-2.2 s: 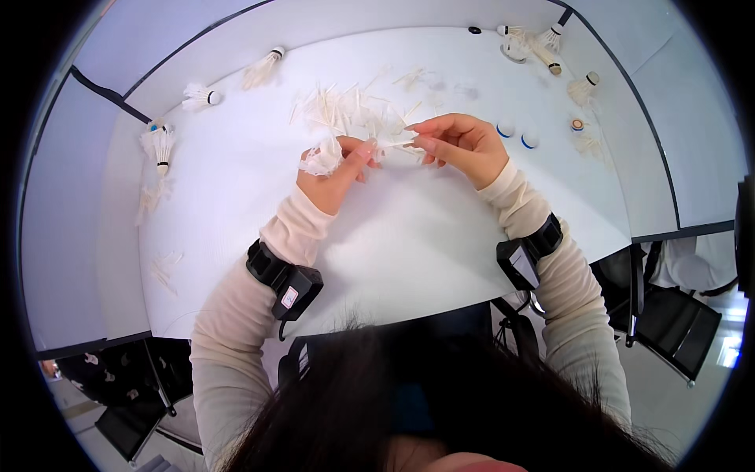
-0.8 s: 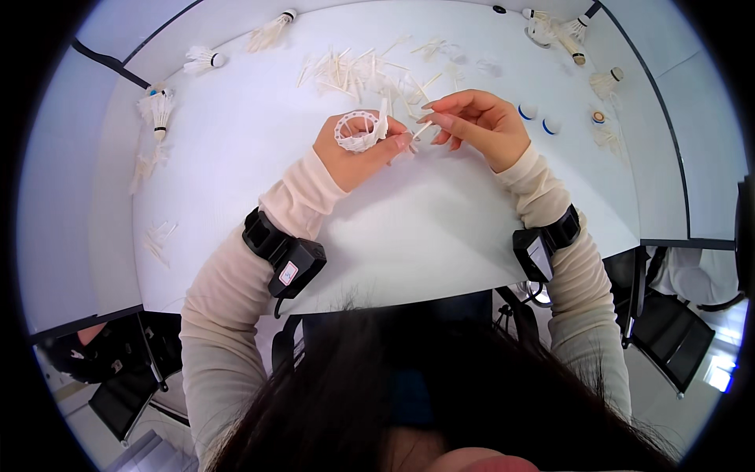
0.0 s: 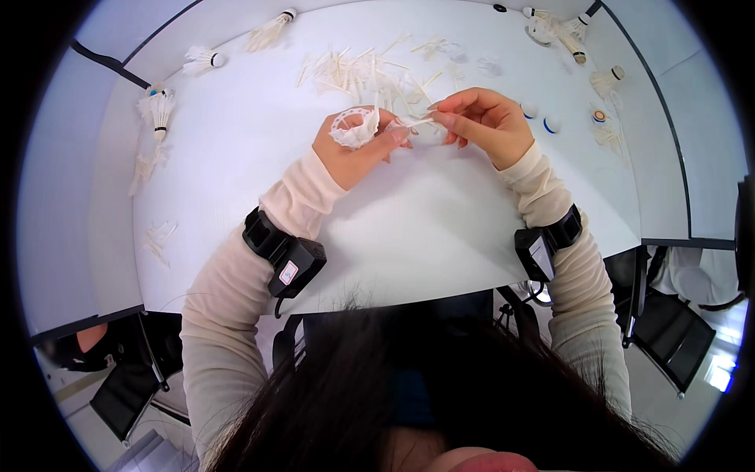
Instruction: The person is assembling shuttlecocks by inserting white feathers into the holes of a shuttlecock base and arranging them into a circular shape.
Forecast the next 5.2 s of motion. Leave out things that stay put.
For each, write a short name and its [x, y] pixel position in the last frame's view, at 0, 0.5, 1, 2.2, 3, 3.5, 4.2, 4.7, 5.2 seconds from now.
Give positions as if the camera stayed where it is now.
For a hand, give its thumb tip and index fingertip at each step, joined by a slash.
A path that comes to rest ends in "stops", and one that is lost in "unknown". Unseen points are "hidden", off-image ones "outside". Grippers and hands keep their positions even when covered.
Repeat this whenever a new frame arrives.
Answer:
partly assembled shuttlecock with blue band: [355, 126] [358, 127] [367, 133] [353, 126] [366, 133] [368, 132] [371, 133] [372, 132] [367, 138]
left hand: [402, 133]/[407, 132] [397, 137]/[403, 132] [407, 149]/[408, 146] [394, 137]/[400, 136] [406, 140]/[405, 145] [406, 140]/[407, 145] [410, 145]/[407, 146] [411, 143]/[408, 144] [407, 150]/[404, 150]
right hand: [445, 117]/[439, 110] [438, 128]/[433, 119] [435, 134]/[429, 123] [439, 122]/[431, 114] [435, 131]/[425, 120] [435, 135]/[424, 122] [438, 128]/[433, 118] [441, 122]/[435, 113] [441, 125]/[432, 112]

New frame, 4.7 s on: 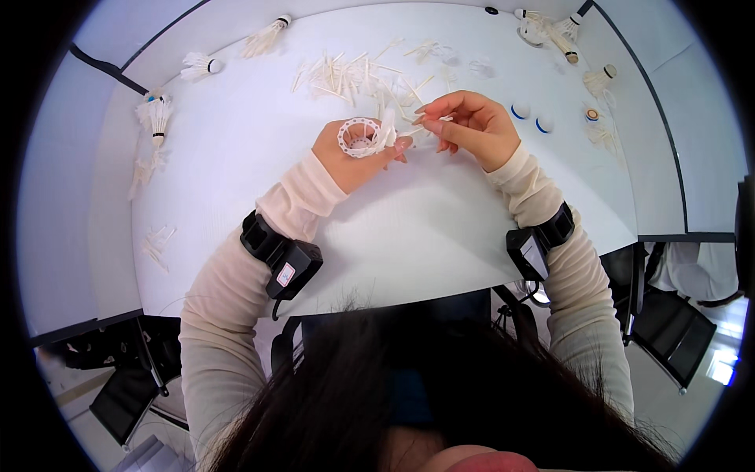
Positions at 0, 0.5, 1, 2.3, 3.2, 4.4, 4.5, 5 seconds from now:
partly assembled shuttlecock with blue band: [365, 136] [360, 141] [363, 139] [353, 128] stops
white feather: [419, 129] [417, 134] [420, 130] [411, 121] [405, 146] stops
left hand: [402, 146]/[400, 147] [399, 153]/[397, 153] [396, 149]/[398, 149] [393, 134]/[397, 139] stops
right hand: [432, 124]/[426, 115] [432, 127]/[423, 114] [428, 136]/[415, 121] [431, 123]/[420, 115] [429, 153]/[415, 135] [427, 158]/[425, 153] [428, 161]/[424, 156] [425, 168]/[424, 165]

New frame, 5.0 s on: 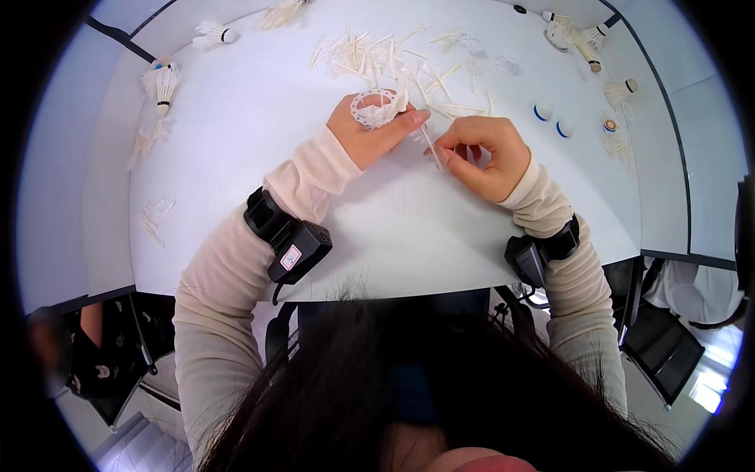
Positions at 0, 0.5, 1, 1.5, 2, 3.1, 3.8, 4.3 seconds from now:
right hand: [448, 159]/[446, 156] [449, 152]/[450, 149] [445, 153]/[445, 151] [446, 149]/[447, 147] [446, 150]/[446, 147] [450, 143]/[449, 142] [449, 151]/[448, 148] [448, 153]/[445, 151]

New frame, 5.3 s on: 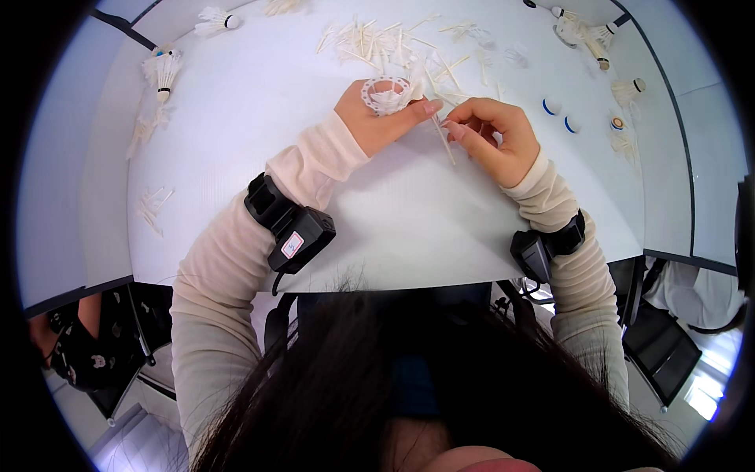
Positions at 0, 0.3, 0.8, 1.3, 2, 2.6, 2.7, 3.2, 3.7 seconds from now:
partly assembled shuttlecock with blue band: [390, 93] [392, 95] [376, 81] [384, 87] [402, 77] [421, 96] stops
white feather: [441, 131] [442, 132] [432, 113] [437, 115] [474, 95] [486, 112] [488, 111] [477, 113] [482, 101]
left hand: [433, 107]/[431, 114] [432, 108]/[434, 118] [422, 89]/[420, 99] [429, 100]/[429, 104] [417, 108]/[421, 78] [437, 137]/[428, 104] [437, 135]/[428, 100] [433, 140]/[421, 105] [447, 139]/[429, 103]
right hand: [454, 132]/[453, 134] [441, 129]/[446, 138] [454, 132]/[459, 144] [452, 137]/[457, 136] [460, 112]/[463, 112] [475, 118]/[463, 100] [476, 116]/[464, 98] [470, 119]/[459, 103] [468, 112]/[457, 103]

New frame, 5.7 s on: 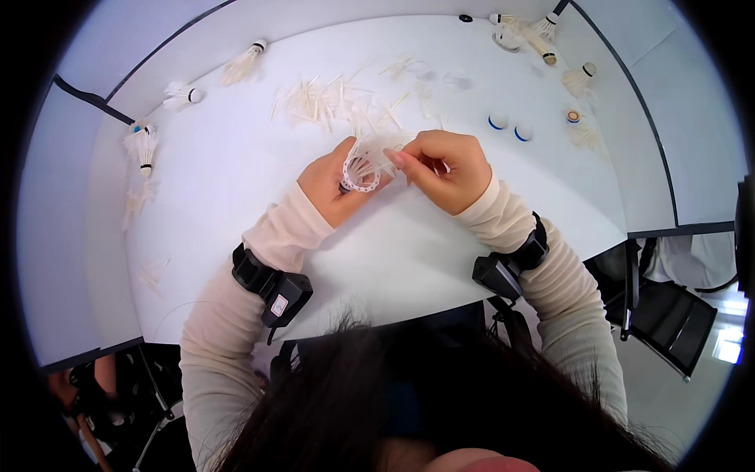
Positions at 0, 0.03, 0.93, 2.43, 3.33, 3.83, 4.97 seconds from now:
partly assembled shuttlecock with blue band: [365, 166] [365, 166] [365, 169] [358, 174] [367, 160] [404, 135] [409, 133]
white feather: [393, 153] [394, 153] [393, 161] [375, 160] [385, 136] hidden hidden
left hand: [381, 181]/[373, 162] [381, 181]/[374, 161] [378, 185]/[381, 169] [368, 181]/[360, 164] [387, 181]/[368, 142] [376, 181]/[381, 140] [288, 339]/[275, 342]
right hand: [394, 161]/[405, 167] [394, 162]/[405, 168] [390, 175]/[398, 179] [380, 174]/[391, 181] [396, 142]/[403, 151] [423, 112]/[450, 129] [503, 319]/[519, 300]

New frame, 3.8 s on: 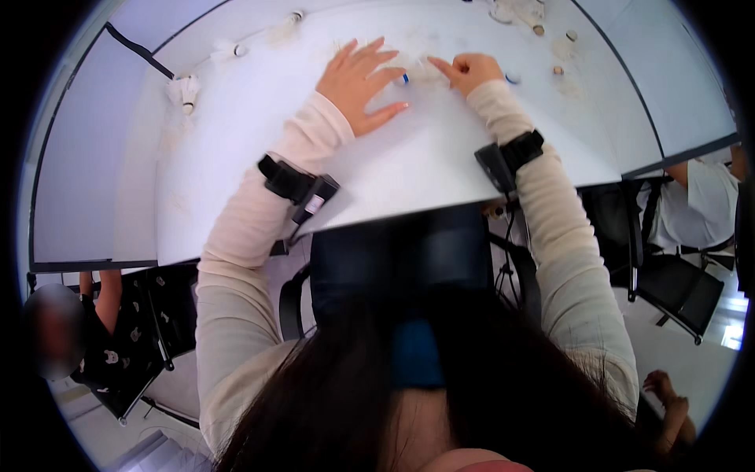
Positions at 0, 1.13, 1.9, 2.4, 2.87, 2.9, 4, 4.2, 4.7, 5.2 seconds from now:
black office chair with armrests: [407, 289] [415, 301] hidden hidden [458, 290] [458, 289] [458, 285] [458, 286] hidden hidden
left hand: [397, 101]/[402, 68] [302, 275]/[287, 286] [292, 302]/[287, 307] [317, 287]/[312, 295] [340, 282]/[333, 292] [340, 282]/[333, 292] [343, 276]/[338, 287] [343, 281]/[337, 292] [333, 312]/[333, 323] [332, 299]/[333, 312]
right hand: [434, 62]/[457, 80] [512, 264]/[526, 252] [494, 290]/[495, 299] [529, 250]/[535, 262] [537, 231]/[541, 247] [538, 231]/[541, 247] [538, 232]/[542, 242] [538, 235]/[541, 243] [537, 258]/[539, 257] [538, 227]/[542, 226]

